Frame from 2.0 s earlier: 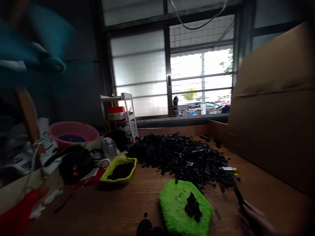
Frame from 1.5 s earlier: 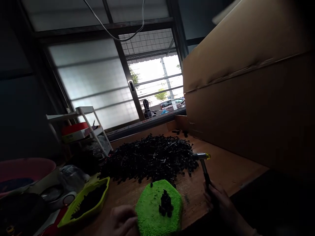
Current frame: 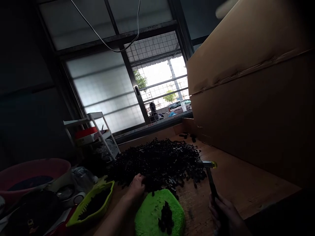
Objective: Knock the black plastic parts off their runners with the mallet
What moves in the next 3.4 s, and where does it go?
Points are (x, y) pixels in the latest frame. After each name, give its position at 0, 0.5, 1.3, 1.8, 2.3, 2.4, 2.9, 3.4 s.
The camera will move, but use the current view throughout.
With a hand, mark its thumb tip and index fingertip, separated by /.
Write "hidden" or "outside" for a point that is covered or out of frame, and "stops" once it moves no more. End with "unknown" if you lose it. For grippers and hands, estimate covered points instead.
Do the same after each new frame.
bunch of black plastic runners: (144, 181) (120, 196) (115, 216) stops
left hand: (141, 185)/(146, 185) (120, 191)/(122, 190) (154, 224)/(161, 216) (152, 224)/(160, 222) (140, 219)/(143, 215) (141, 220)/(143, 219) outside (146, 222)/(147, 228)

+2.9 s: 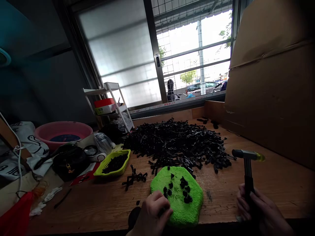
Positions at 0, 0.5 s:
left hand: (170, 211)/(170, 214) (163, 190)/(164, 195)

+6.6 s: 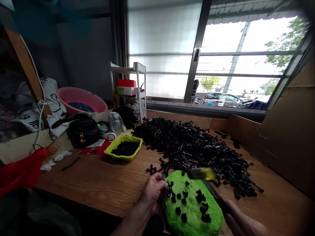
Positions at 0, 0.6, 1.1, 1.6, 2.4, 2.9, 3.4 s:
small mallet with yellow tip: hidden hidden hidden (203, 194) (218, 194) (215, 208) (217, 206)
bunch of black plastic runners: (168, 190) (169, 190) (171, 187) (171, 187) (169, 188) (171, 205) (173, 206)
left hand: (168, 183)/(163, 182) (168, 183)/(167, 182) (175, 185)/(175, 183) (176, 186)/(176, 183) (175, 184)/(173, 181) (172, 202)/(170, 200) (174, 203)/(175, 204)

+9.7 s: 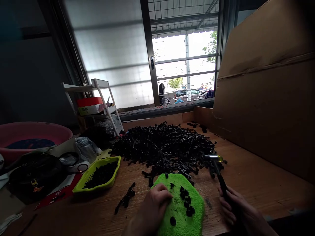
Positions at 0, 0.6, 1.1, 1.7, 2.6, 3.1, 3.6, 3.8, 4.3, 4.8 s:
small mallet with yellow tip: (219, 174) (218, 173) (217, 174) (219, 175) (218, 175) (217, 174) (217, 174) (218, 175) (179, 198) (185, 183)
bunch of black plastic runners: (125, 198) (125, 198) (125, 198) (125, 198) (128, 196) (147, 194) (156, 196) stops
left hand: (170, 200)/(177, 201) (173, 181)/(176, 183) (170, 183)/(170, 186) (177, 182)/(180, 187) (136, 198)/(134, 196) (152, 196)/(154, 195) (161, 191)/(158, 186) (161, 192)/(158, 188) (162, 192)/(157, 190) (162, 192)/(156, 189)

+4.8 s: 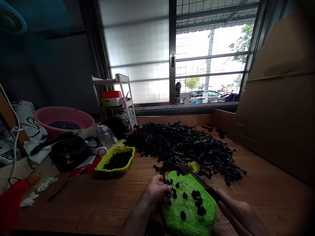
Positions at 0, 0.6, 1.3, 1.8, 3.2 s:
small mallet with yellow tip: (202, 182) (198, 188) (207, 188) (205, 173) (213, 194)
bunch of black plastic runners: (168, 189) (169, 187) (176, 183) (175, 184) (180, 192)
left hand: (175, 186)/(168, 183) (175, 186)/(170, 182) (179, 181)/(180, 180) (179, 183)/(178, 182) (175, 190)/(179, 189)
right hand: (224, 203)/(209, 195) (220, 205)/(205, 198) (227, 206)/(215, 206) (218, 192)/(212, 197) (235, 214)/(227, 222)

